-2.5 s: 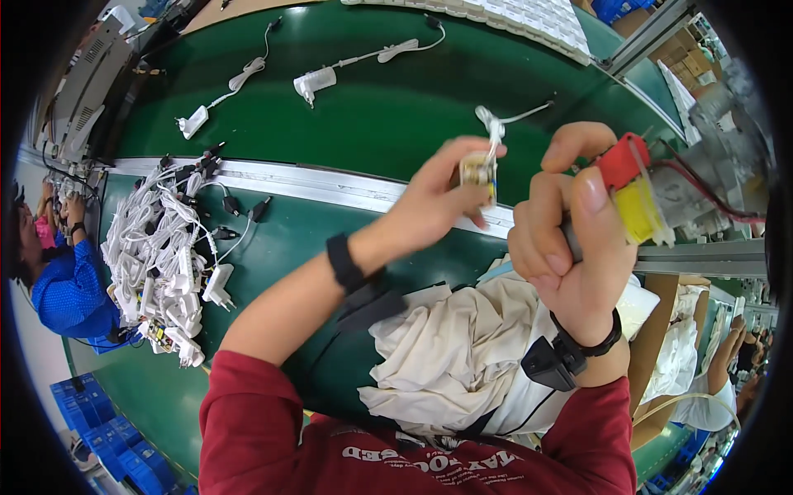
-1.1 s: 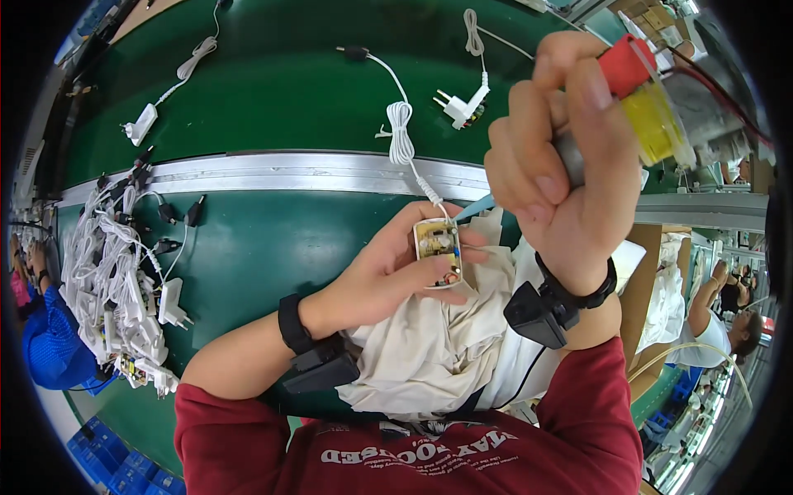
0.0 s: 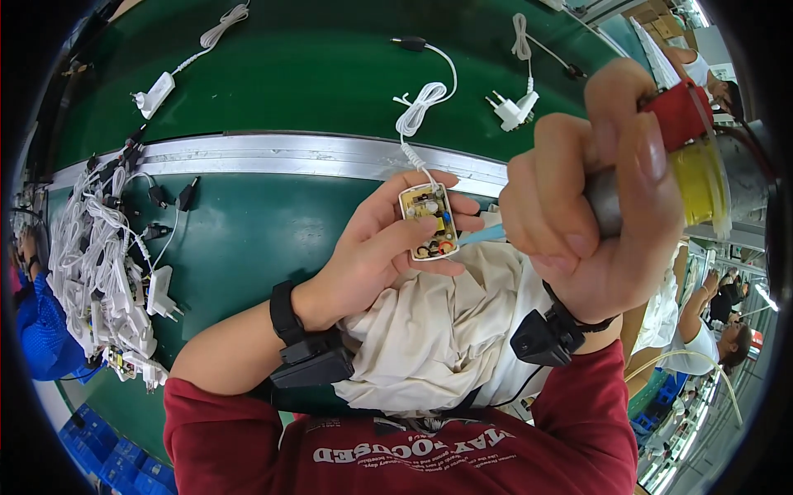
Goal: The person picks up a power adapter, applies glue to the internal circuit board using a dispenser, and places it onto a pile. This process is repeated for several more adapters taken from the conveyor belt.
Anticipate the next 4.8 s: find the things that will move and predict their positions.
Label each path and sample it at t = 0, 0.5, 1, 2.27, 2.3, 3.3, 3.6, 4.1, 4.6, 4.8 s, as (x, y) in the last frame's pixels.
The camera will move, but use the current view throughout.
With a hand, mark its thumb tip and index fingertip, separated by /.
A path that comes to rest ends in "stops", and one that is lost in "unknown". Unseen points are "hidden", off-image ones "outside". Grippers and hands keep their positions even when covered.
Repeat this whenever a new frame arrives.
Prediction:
glue dispenser with blue nozzle: (691, 183) (688, 176) (675, 194) (685, 190) (688, 189) (683, 148) (697, 149) (688, 140) (684, 162) (683, 158)
white power adapter with cord: (429, 222) (436, 218) (436, 229) (407, 59) stops
white power adapter with cord: (155, 95) (155, 95) (155, 95) hidden hidden (406, 157) (464, 270) (473, 280) (462, 276) (460, 275)
left hand: (430, 219)/(451, 178) (427, 208)/(451, 172) (421, 197)/(464, 175) (301, 67)/(277, 16) (269, 67)/(244, 22) (356, 131)/(396, 114) (440, 224)/(455, 197) (461, 266)/(472, 227) (459, 267)/(471, 221) (457, 266)/(470, 220)
right hand: (658, 76)/(595, 111) (665, 103)/(590, 112) (646, 122)/(579, 127) (643, 127)/(590, 124) (643, 125)/(590, 125) (624, 70)/(590, 77) (637, 80)/(605, 81) (637, 60)/(578, 62) (627, 85)/(592, 120) (636, 78)/(586, 100)

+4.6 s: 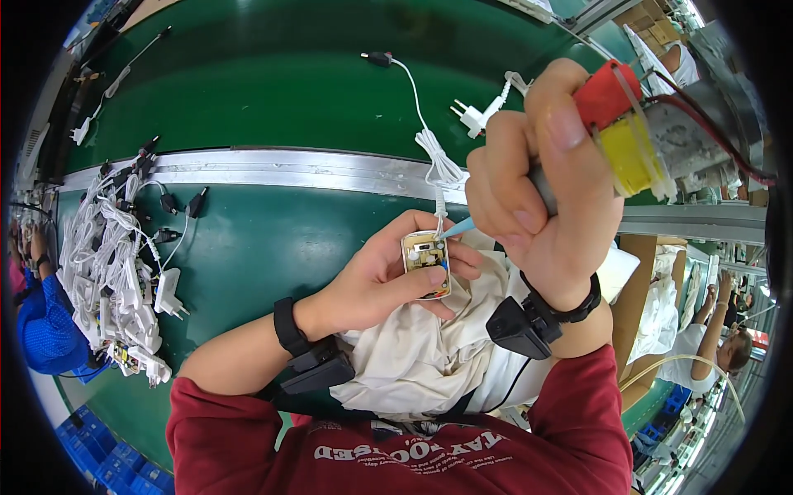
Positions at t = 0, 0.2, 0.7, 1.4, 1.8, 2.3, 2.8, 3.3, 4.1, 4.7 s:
glue dispenser with blue nozzle: (627, 155) (628, 152) (631, 170) (616, 182) (619, 182) (631, 182) (643, 181) (634, 183) (623, 210) (643, 203)
white power adapter with cord: (426, 264) (426, 263) (412, 243) (409, 242) (412, 243) (412, 243) (413, 238) (414, 239) (428, 206) (438, 184)
left hand: (444, 271)/(456, 229) (443, 270)/(456, 228) (423, 237)/(437, 207) (416, 234)/(431, 203) (418, 234)/(435, 205) (418, 232)/(436, 206) (413, 221)/(437, 204) (413, 221)/(438, 204) unknown
right hand: (563, 94)/(540, 128) (573, 86)/(535, 112) (574, 92)/(520, 109) (556, 130)/(511, 132) (560, 129)/(513, 132) unknown

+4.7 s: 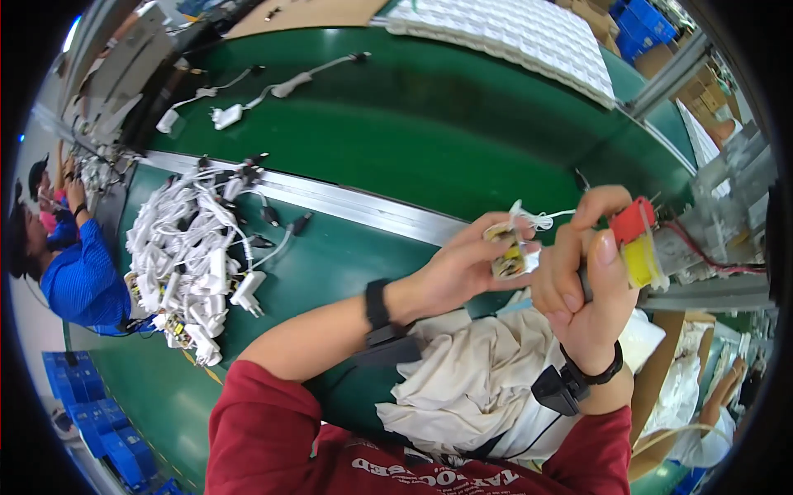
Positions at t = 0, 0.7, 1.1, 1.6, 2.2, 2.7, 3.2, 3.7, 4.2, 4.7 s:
glue dispenser with blue nozzle: (639, 261) (628, 258) (641, 242) (645, 222) (635, 225) (624, 244) (624, 241) (615, 251) (638, 255) (627, 231)
white power adapter with cord: (508, 249) (522, 188) (522, 188) (522, 188) (522, 188) (522, 188) (522, 188) (522, 188) (522, 188) hidden
white power adapter with cord: (227, 116) (286, 113) (335, 114) (494, 301) (491, 303) (476, 281) (483, 281) (509, 234) (530, 193) (475, 217)
left hand: (510, 238)/(528, 220) (254, 107)/(257, 89) (346, 98)/(352, 106) (495, 307)/(511, 270) (493, 315)/(514, 276) (477, 286)/(498, 252) (478, 276)/(502, 252) unknown
right hand: (619, 228)/(585, 220) (590, 226)/(571, 224) (612, 201)/(583, 207) (600, 188)/(585, 191) (604, 179)/(581, 201) (603, 193)/(573, 212) (600, 190)/(566, 209) (605, 219)/(566, 221) (621, 223)/(580, 215) (599, 191)/(571, 197)

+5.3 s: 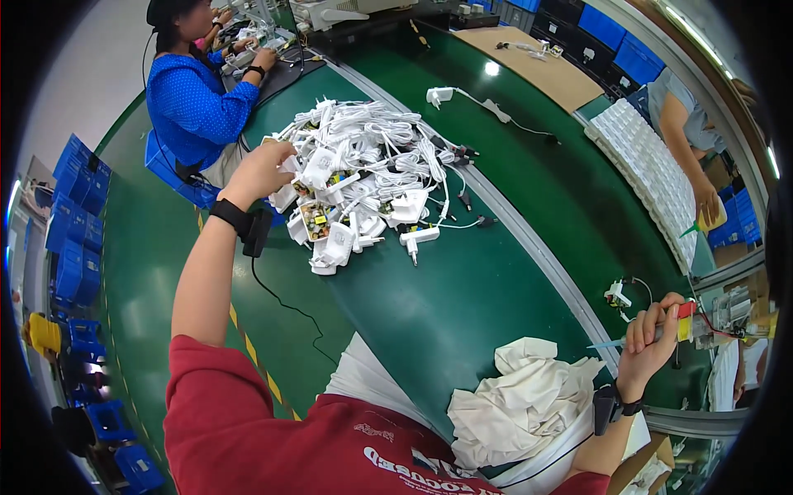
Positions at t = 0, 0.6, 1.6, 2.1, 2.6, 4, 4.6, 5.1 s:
white power adapter with cord: (439, 95) (439, 95) (439, 95) (439, 95) (439, 95) (439, 95) (439, 95) (493, 176)
white power adapter with cord: (285, 161) (441, 31) (588, 316) (579, 354) (579, 354) hidden (675, 282) (649, 293)
left hand: (291, 167)/(289, 153) (460, 4)/(475, 25) (592, 310)/(590, 308) (577, 363)/(592, 348) (577, 361)/(593, 347) unknown
right hand: (678, 304)/(666, 304) (677, 303)/(665, 302) (681, 302)/(670, 300) (680, 304)/(667, 309) (689, 304)/(672, 306) (685, 306)/(662, 297) (688, 321)/(667, 307) (678, 311)/(661, 304)

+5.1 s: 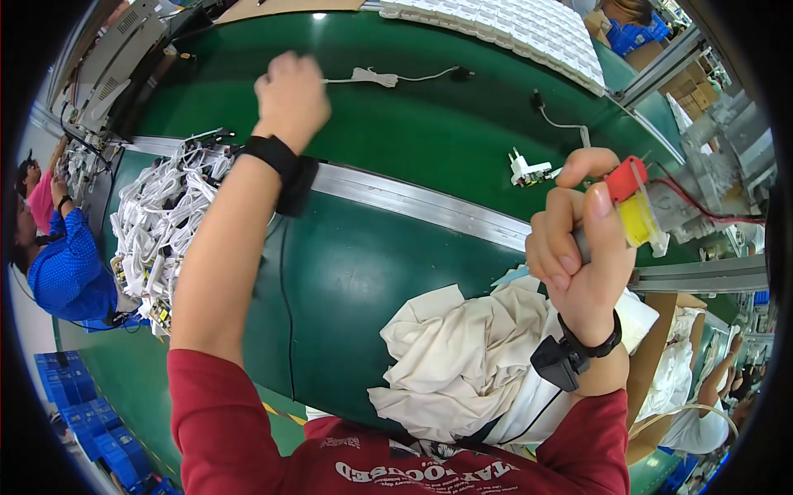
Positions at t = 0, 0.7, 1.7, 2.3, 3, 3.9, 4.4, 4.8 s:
glue dispenser with blue nozzle: (636, 219) (652, 190) (648, 196) (627, 210) (624, 219) (637, 216) (637, 199) (638, 202)
white power adapter with cord: (309, 145) (492, 281) (489, 271) (481, 261) hidden hidden (502, 163) (502, 163)
white power adapter with cord: hidden hidden hidden hidden hidden (104, 282) (112, 273) (98, 259)
left hand: (311, 86)/(305, 71) (499, 282)/(507, 266) (496, 282)/(509, 251) (485, 257)/(501, 234) unknown
right hand: (606, 176)/(567, 175) (622, 146)/(586, 146) (622, 149)/(592, 169) (612, 165)/(573, 184) (612, 174)/(573, 196) (611, 180)/(578, 170) (605, 162)/(574, 161) unknown

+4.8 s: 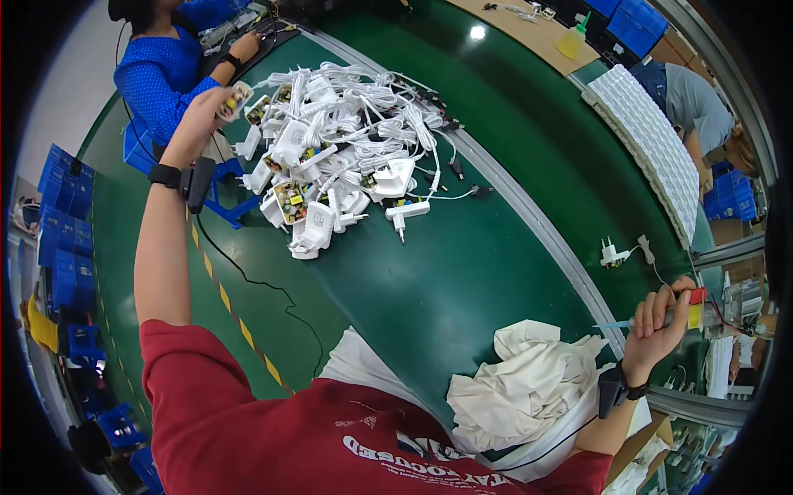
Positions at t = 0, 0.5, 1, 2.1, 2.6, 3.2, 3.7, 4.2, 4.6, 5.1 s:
glue dispenser with blue nozzle: (694, 315) (694, 317) (691, 314) (688, 303) (689, 314) (685, 311) (691, 311) (679, 312) (679, 308) (683, 304)
white power adapter with cord: (233, 101) outside (614, 251) (570, 331) (581, 309) (592, 311) (594, 310) (610, 268) (623, 224) (623, 224)
white power adapter with cord: hidden hidden hidden hidden hidden hidden hidden hidden (274, 131) (245, 133)
left hand: (232, 91)/(235, 95) outside (598, 233)/(595, 224) (571, 341)/(586, 321) (575, 315)/(588, 301) (581, 306)/(595, 304) (582, 308)/(595, 306) (613, 247)/(627, 223) (529, 174)/(532, 142) (247, 142)/(240, 131)

